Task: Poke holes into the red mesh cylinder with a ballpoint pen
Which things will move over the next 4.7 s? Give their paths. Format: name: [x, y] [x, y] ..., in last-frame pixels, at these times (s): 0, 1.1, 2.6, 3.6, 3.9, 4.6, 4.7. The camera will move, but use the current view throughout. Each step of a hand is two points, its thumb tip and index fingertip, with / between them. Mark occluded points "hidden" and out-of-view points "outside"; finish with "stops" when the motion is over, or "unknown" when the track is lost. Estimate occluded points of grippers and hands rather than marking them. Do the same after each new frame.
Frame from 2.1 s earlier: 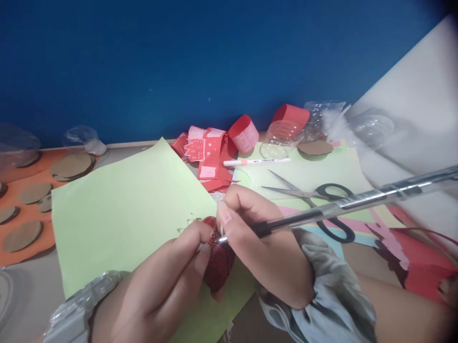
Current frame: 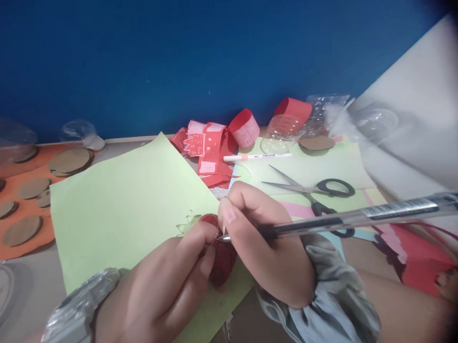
black ballpoint pen: [331, 222] [331, 209] [290, 181] [301, 181] [316, 187] [316, 183] [323, 181]
red cylinder with black mesh pattern: [220, 252] [221, 251] [202, 239] [210, 239] [210, 246] stops
left hand: [209, 248]/[215, 278] [211, 247]/[216, 278] [211, 219]/[206, 246] [210, 228]/[206, 272] [205, 234]/[203, 275] [207, 231]/[202, 277] [207, 232]/[199, 280]
right hand: [209, 213]/[251, 234] [214, 207]/[251, 229] [195, 160]/[216, 195] [204, 188]/[227, 214] [203, 196]/[229, 219] [200, 200]/[227, 219] [201, 200]/[226, 220]

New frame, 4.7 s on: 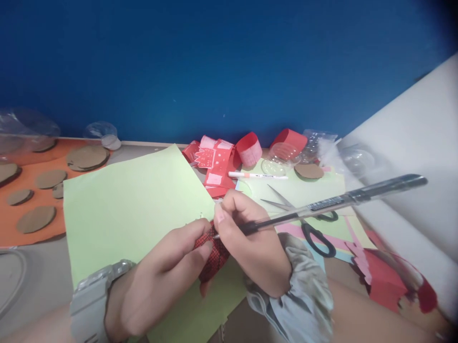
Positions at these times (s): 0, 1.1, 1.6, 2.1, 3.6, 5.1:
black ballpoint pen: [312, 208] [309, 207] [306, 205] [302, 201] [300, 200] [304, 203]

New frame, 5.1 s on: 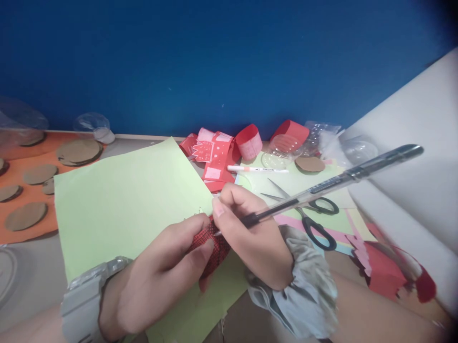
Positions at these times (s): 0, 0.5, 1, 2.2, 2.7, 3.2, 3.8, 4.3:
black ballpoint pen: [309, 194] [314, 194] [315, 194] [305, 188] [305, 187] [302, 189] [302, 189] [306, 188]
left hand: [214, 237]/[206, 274] [214, 237]/[207, 275] [213, 236]/[206, 275] [217, 239]/[213, 266] [216, 240]/[211, 269] [216, 241]/[207, 273] [217, 241]/[209, 270] [216, 239]/[210, 269]

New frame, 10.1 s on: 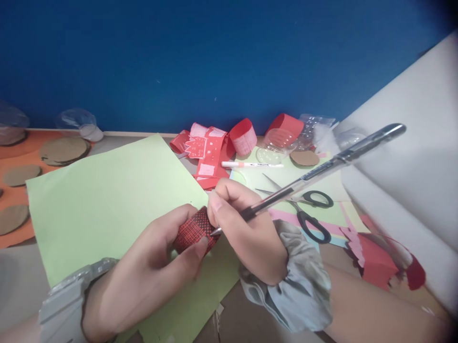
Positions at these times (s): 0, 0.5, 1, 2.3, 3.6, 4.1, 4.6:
left hand: [208, 233]/[197, 258] [204, 231]/[194, 259] [204, 232]/[193, 259] [198, 229]/[193, 268] [203, 227]/[194, 260] stops

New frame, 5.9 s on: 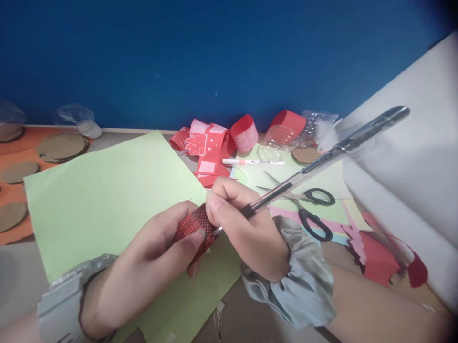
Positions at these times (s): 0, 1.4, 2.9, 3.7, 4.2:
left hand: [205, 225]/[196, 257] [205, 234]/[193, 252] [205, 236]/[194, 251] [203, 235]/[194, 252] [207, 235]/[196, 251]

